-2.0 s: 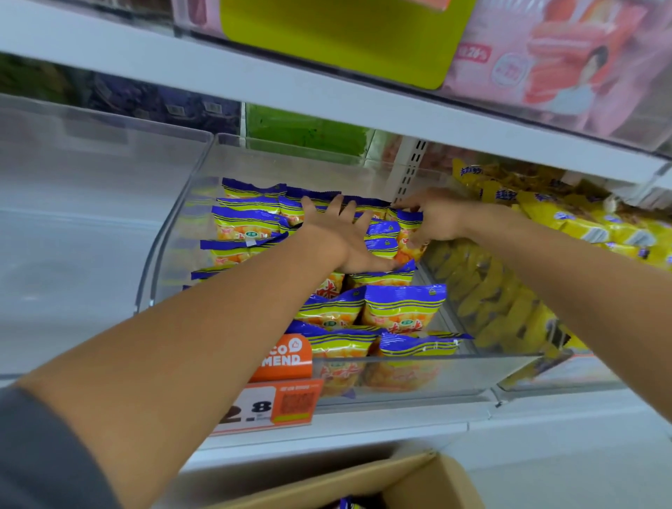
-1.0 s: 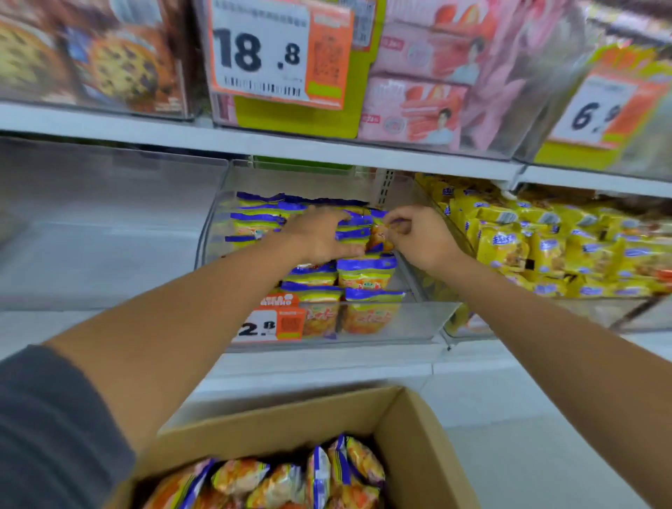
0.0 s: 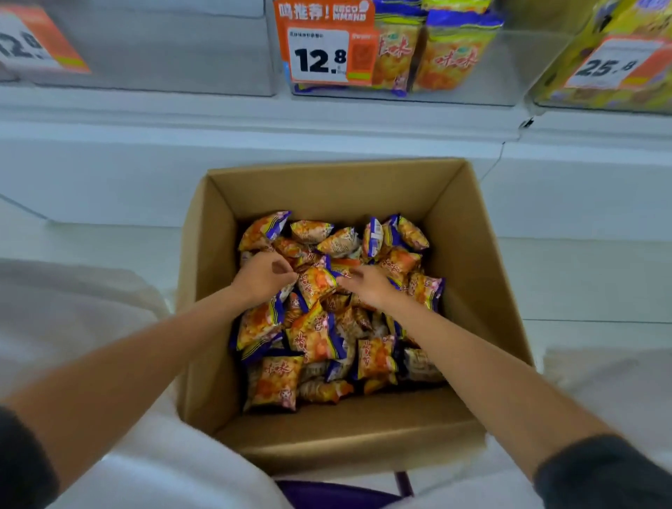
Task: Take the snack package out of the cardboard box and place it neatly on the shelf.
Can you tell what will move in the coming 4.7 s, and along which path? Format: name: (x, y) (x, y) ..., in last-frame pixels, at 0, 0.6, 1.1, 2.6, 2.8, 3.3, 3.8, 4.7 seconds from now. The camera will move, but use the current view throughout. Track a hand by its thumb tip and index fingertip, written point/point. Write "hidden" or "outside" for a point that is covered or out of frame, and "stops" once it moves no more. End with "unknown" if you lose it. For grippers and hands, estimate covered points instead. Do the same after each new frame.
orange snack packet with blue edges: (317, 283) (296, 266) (292, 272) (426, 74) outside outside outside outside
orange snack packet with blue edges: (315, 335) (315, 335) (335, 313) (459, 71) outside outside (494, 4) (498, 16)
left hand: (299, 274)/(295, 276) (313, 263)/(282, 258) (300, 274)/(270, 250) (410, 102)/(418, 28) outside (465, 3)/outside (467, 10)/outside (467, 9)/outside
right hand: (336, 282)/(347, 280) (330, 302)/(327, 291) (338, 308)/(343, 282) (448, 117)/(458, 21) outside outside (486, 29)/outside outside

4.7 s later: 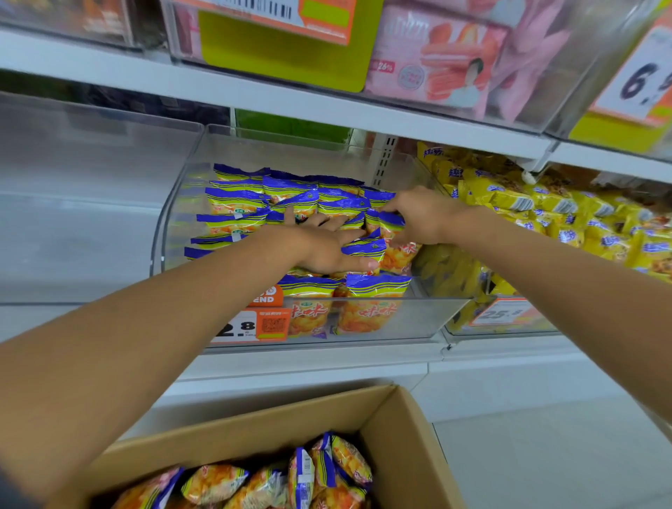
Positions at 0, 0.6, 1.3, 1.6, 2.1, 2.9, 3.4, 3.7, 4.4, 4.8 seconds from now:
orange snack packet with blue edges: (301, 477) (301, 477) (301, 477) (301, 477) (301, 477) (301, 477) (297, 482) outside outside outside
orange snack packet with blue edges: (323, 462) (323, 462) (323, 462) (323, 462) (323, 462) (323, 462) (323, 462) (323, 462) (310, 479) outside
left hand: (374, 264)/(364, 228) (374, 264)/(362, 228) (333, 294)/(322, 245) (323, 294)/(315, 237) (329, 289)/(313, 234) outside outside outside outside outside
right hand: (385, 245)/(379, 208) (394, 250)/(378, 207) (362, 275)/(376, 253) (339, 281)/(355, 233) (356, 269)/(359, 235) outside (300, 504)/(309, 458) outside (322, 495)/(316, 471) (317, 502)/outside

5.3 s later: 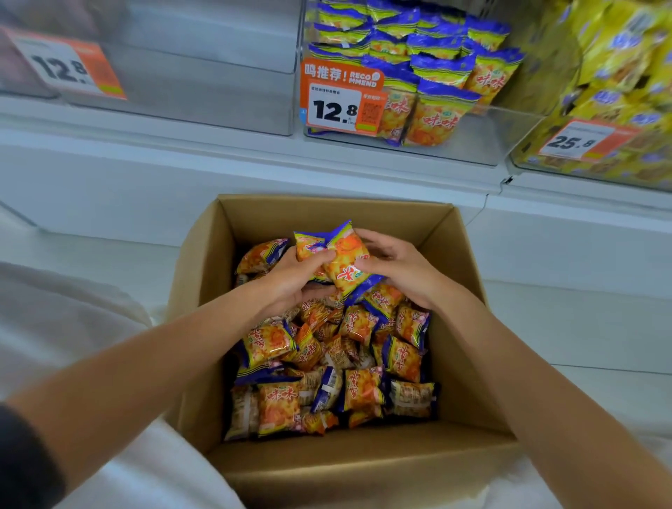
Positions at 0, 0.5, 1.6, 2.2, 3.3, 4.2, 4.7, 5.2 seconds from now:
orange snack packet with blue edges: (312, 253) (353, 232) (533, 22) (485, 84) (498, 75) (498, 75) (498, 75) hidden
orange snack packet with blue edges: (349, 262) (372, 232) (554, 28) (485, 103) (488, 113) stops
orange snack packet with blue edges: (262, 257) (262, 257) (262, 257) (262, 257) (262, 257) (278, 251) (334, 271) (290, 274)
left hand: (339, 253)/(327, 251) (379, 252)/(375, 229) (471, 81)/(470, 35) (451, 90)/(453, 67) (455, 112)/(442, 108) (283, 258)/(286, 240) (330, 288)/(304, 249) (303, 273)/(293, 269)
right hand: (354, 263)/(349, 236) (367, 223)/(364, 180) (550, 62)/(559, 1) (490, 126)/(481, 84) (485, 119)/(471, 111) (369, 285)/(364, 282) (344, 285)/(345, 271) (371, 283)/(367, 272)

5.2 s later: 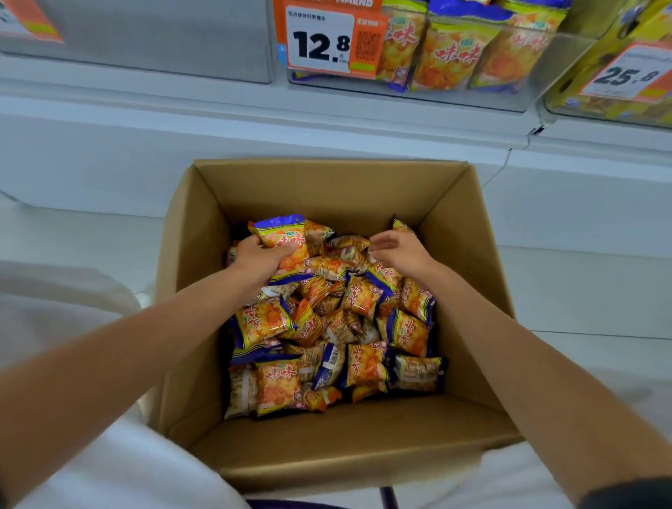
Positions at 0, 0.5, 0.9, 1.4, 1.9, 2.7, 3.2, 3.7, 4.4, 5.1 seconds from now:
orange snack packet with blue edges: (284, 248) (272, 260) (285, 239) (349, 147) outside outside outside outside outside outside
orange snack packet with blue edges: (330, 268) (324, 270) (310, 233) (392, 183) outside (520, 58) stops
left hand: (297, 246)/(286, 242) (283, 253)/(268, 250) (297, 224)/(295, 235) (370, 142)/(352, 141) outside outside outside outside outside (310, 58)/(291, 66)
right hand: (373, 255)/(369, 242) (332, 288)/(328, 260) (319, 232)/(316, 231) (388, 193)/(395, 144) outside outside outside outside outside (382, 58)/(377, 51)

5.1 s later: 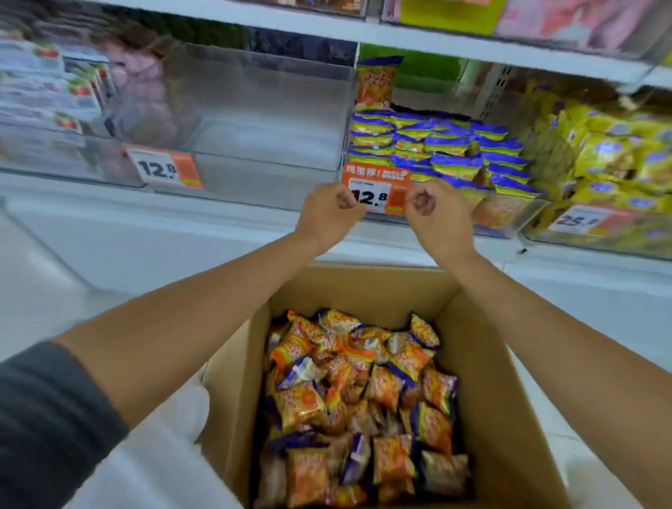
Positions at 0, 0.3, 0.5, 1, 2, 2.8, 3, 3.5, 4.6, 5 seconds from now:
orange snack packet with blue edges: (299, 404) (299, 404) (299, 404) (330, 364) (324, 349) (343, 289) (340, 274) (352, 253) (376, 90) (374, 79)
orange snack packet with blue edges: (393, 459) (393, 459) (393, 459) (393, 459) (367, 392) (370, 294) (384, 293) (388, 249) (394, 96) (377, 101)
left hand: (365, 207)/(355, 213) (330, 308)/(325, 314) (314, 361)/(313, 355) (345, 372)/(332, 350) (336, 335)/(317, 332) (366, 279)/(368, 288) (338, 240)/(355, 267) (372, 246)/(372, 248) (366, 88)/(354, 84) (368, 93)/(358, 73)
right hand: (410, 208)/(407, 204) (403, 336)/(397, 333) (403, 373)/(398, 371) (364, 377)/(360, 362) (371, 390)/(376, 387) (372, 302)/(368, 289) (391, 304)/(385, 268) (395, 245)/(395, 236) (381, 97)/(394, 93) (377, 111)/(379, 97)

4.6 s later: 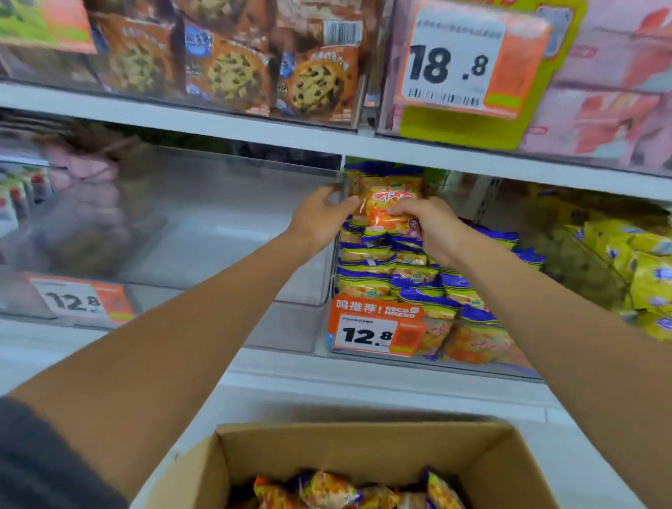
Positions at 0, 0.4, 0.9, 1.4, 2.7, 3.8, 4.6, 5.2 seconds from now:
orange snack packet with blue edges: (370, 199) (367, 186) (368, 190) (368, 186) hidden hidden hidden hidden
orange snack packet with blue edges: (391, 206) (368, 207) (366, 212) (364, 211) hidden hidden (377, 243) hidden
orange snack packet with blue edges: outside outside outside outside outside outside (340, 493) (401, 230)
orange snack packet with blue edges: (443, 491) (443, 491) (443, 491) (443, 491) (443, 491) (440, 491) (378, 504) (441, 236)
left hand: (358, 197)/(344, 191) (359, 200)/(348, 179) (348, 194)/(345, 179) (346, 201)/(349, 189) outside outside outside/(380, 496) (482, 228)/(399, 197)
right hand: (377, 209)/(389, 201) (371, 219)/(372, 204) (365, 227)/(391, 170) (367, 219)/(398, 170) outside outside/(435, 488) outside/(375, 491) (427, 269)/(420, 247)

